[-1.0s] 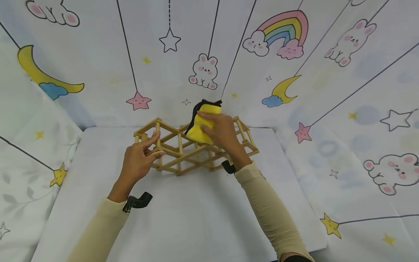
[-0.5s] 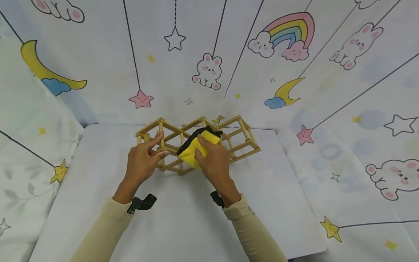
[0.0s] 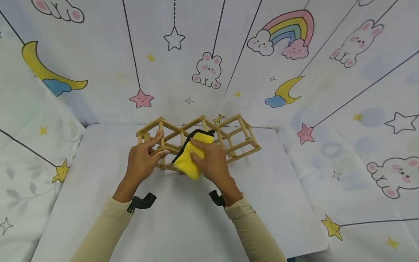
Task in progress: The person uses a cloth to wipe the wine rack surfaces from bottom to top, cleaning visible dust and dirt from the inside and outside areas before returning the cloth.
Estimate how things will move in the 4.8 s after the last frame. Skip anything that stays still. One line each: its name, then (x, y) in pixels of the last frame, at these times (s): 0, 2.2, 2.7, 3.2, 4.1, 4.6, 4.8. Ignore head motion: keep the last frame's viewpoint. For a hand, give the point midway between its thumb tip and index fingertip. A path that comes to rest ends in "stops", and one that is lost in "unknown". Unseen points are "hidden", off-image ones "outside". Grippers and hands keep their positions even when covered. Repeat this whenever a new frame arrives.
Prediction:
yellow cloth with black trim: (192, 154) (188, 104) hidden hidden (151, 101) (156, 114) (163, 109)
left hand: (167, 141) (167, 141) (166, 141) (166, 141) (162, 146) stops
right hand: (194, 139) (185, 107) unknown

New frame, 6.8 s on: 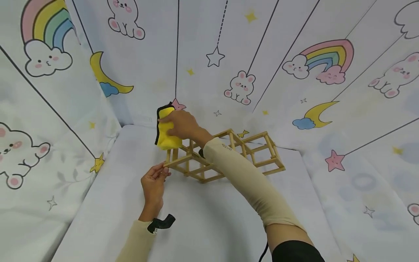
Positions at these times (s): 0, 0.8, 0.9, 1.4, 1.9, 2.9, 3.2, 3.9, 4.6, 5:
yellow cloth with black trim: (167, 127) (169, 126) (171, 119) (175, 118) (184, 121) (193, 124) (203, 140) (230, 180) (225, 202) (236, 199)
left hand: (167, 165) (167, 166) (167, 166) (167, 165) (168, 165) (168, 165) (168, 165) (169, 160) (173, 157) (185, 154)
right hand: (162, 130) (164, 127) (166, 122) (172, 115) (181, 115) (185, 128) unknown

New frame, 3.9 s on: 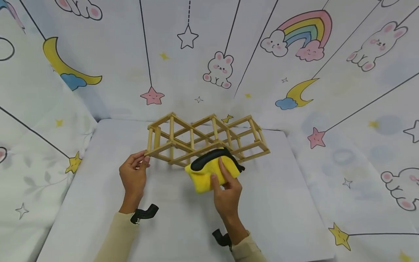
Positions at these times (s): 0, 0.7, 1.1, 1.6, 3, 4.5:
yellow cloth with black trim: (211, 170) (211, 191) (221, 187) (262, 143) (261, 149) (249, 128)
wooden lattice wine rack: (206, 141) (209, 142) (209, 143) (210, 142) (221, 146) (203, 157)
left hand: (148, 154) (151, 151) (163, 147) (175, 140) (212, 135) (177, 163)
right hand: (216, 166) (214, 189) (223, 182) (264, 147) (268, 142) (254, 124)

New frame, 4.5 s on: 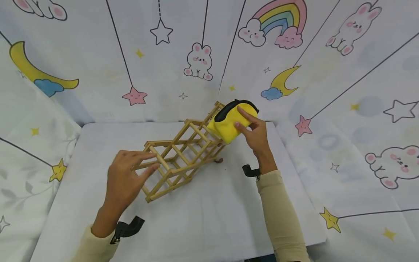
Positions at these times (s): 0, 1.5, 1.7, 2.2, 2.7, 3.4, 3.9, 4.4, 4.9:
yellow cloth with black trim: (232, 121) (262, 157) (250, 150) (256, 155) (257, 158) (232, 170) (239, 164) (232, 157) (221, 153)
wooden lattice wine rack: (185, 153) (189, 138) stops
left hand: (159, 161) (148, 131) stops
right hand: (236, 117) (261, 151) (253, 148) (256, 151) (258, 156) (238, 161) (237, 159) (229, 154) (220, 153)

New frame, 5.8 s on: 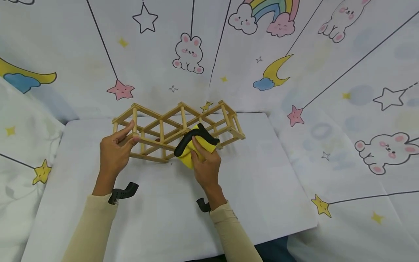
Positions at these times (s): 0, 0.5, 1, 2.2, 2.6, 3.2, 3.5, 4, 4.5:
yellow cloth with black trim: (195, 145) (196, 147) (204, 153) (207, 162) (201, 163) (190, 164) (184, 167) (176, 152) (176, 155)
right hand: (192, 147) (195, 147) (207, 150) (212, 154) unknown

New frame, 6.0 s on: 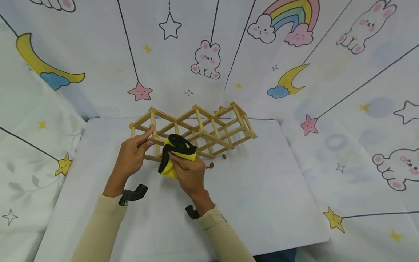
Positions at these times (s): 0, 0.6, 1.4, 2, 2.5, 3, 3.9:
yellow cloth with black trim: (176, 156) (186, 159) (200, 166) (207, 162) (213, 162) (205, 164) (218, 165)
right hand: (172, 155) (184, 159) (199, 161) (206, 155) (210, 156) (205, 158) (220, 158)

